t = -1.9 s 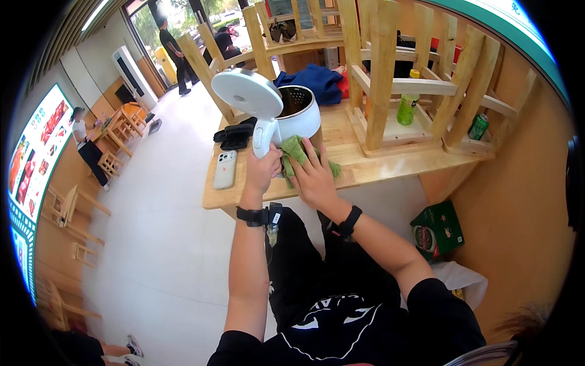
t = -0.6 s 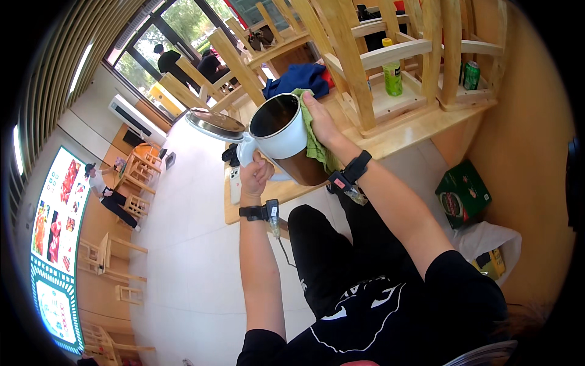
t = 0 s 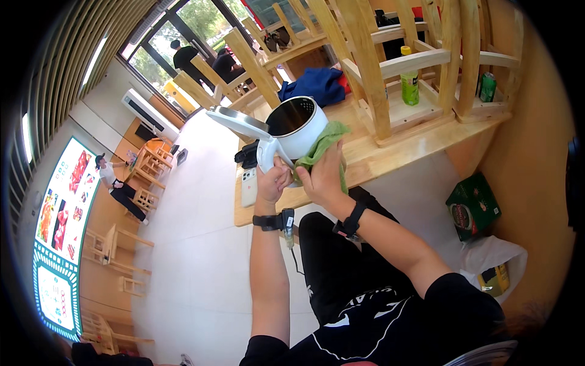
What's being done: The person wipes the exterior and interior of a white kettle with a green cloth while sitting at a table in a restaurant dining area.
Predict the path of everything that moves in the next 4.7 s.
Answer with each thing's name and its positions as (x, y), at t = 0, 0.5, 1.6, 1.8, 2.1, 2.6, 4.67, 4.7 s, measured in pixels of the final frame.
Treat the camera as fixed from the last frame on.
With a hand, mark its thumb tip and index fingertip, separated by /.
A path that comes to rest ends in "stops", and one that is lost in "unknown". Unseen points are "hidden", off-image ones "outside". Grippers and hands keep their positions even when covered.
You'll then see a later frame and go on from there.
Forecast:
white and brown electric kettle: (295, 141) (303, 139) (302, 142) (301, 142) (301, 141) (298, 141) (286, 126) (288, 125)
green cloth: (323, 148) (319, 166) (323, 148) (326, 149) (323, 148) (315, 144) (328, 148) (328, 148)
left hand: (282, 165)/(278, 173) (286, 166)/(279, 171) (293, 161)/(285, 163) (290, 164)/(284, 162) (285, 160)/(280, 159) (286, 158)/(280, 159) (302, 153)/(304, 159) (303, 153)/(306, 159)
right hand: (299, 167)/(318, 142) (318, 189)/(319, 167) (319, 131)/(306, 110) (334, 133)/(309, 113) (332, 129)/(304, 116) (319, 118)/(306, 114) (328, 141)/(325, 132) (326, 141)/(323, 132)

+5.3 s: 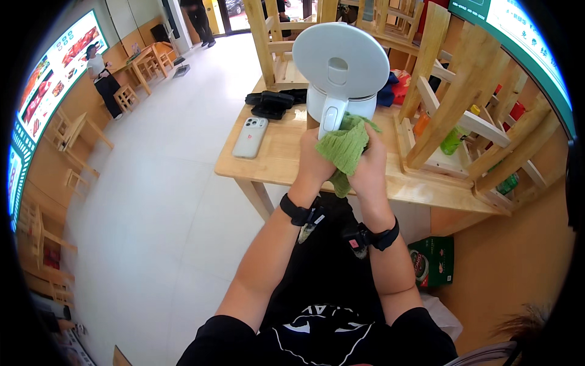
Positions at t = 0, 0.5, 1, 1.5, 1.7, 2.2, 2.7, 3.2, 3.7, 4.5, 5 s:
white and brown electric kettle: (340, 99) (335, 101) (338, 100) (335, 99) (337, 100) (323, 108) (311, 117) (322, 134) (344, 118) (313, 108) (315, 104)
green cloth: (345, 148) (332, 140) (333, 138) (329, 133) (333, 139) (327, 154) (342, 155) (368, 152) (384, 102) (376, 102) (362, 122)
left hand: (349, 139)/(348, 134) (341, 136)/(340, 129) (343, 133)/(342, 126) (340, 132)/(337, 126) (341, 137)/(337, 130) (342, 171)/(339, 146) (343, 181)/(344, 156) (316, 177)/(318, 175) (317, 123)/(312, 85) (280, 112)/(303, 88) (268, 115)/(293, 90)
right hand: (333, 138)/(341, 125) (333, 134)/(342, 122) (330, 129)/(338, 119) (326, 129)/(337, 116) (329, 131)/(338, 119) (323, 153)/(337, 137) (340, 149)/(351, 136) (363, 136)/(380, 125) (377, 89)/(384, 77) (348, 132)/(362, 90) (354, 116)/(354, 102)

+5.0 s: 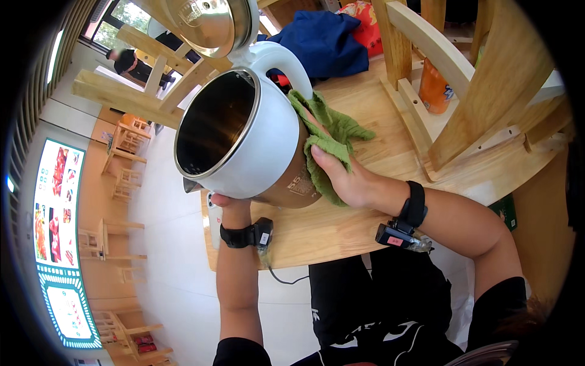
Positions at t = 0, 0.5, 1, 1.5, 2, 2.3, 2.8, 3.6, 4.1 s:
white and brown electric kettle: (256, 142) (240, 138) (247, 140) (251, 136) (244, 127) (247, 123) (261, 119) (263, 130) (268, 128)
green cloth: (331, 142) (290, 142) (303, 129) (301, 131) (292, 135) (292, 142) (290, 155) (293, 147) (337, 145)
left hand: (205, 211)/(219, 142) (208, 213)/(222, 141) (205, 203)/(218, 137) (229, 199)/(233, 142) (239, 192)/(239, 132) (246, 184)/(243, 126) (267, 155)/(249, 133) (218, 176)/(231, 127) (215, 170)/(236, 129)
right hand: (309, 149)/(303, 110) (299, 243)/(258, 184) (297, 155)/(277, 90) (295, 144)/(285, 84) (286, 195)/(249, 140) (295, 202)/(249, 160) (293, 211)/(279, 193) (324, 170)/(280, 100) (333, 124)/(327, 92)

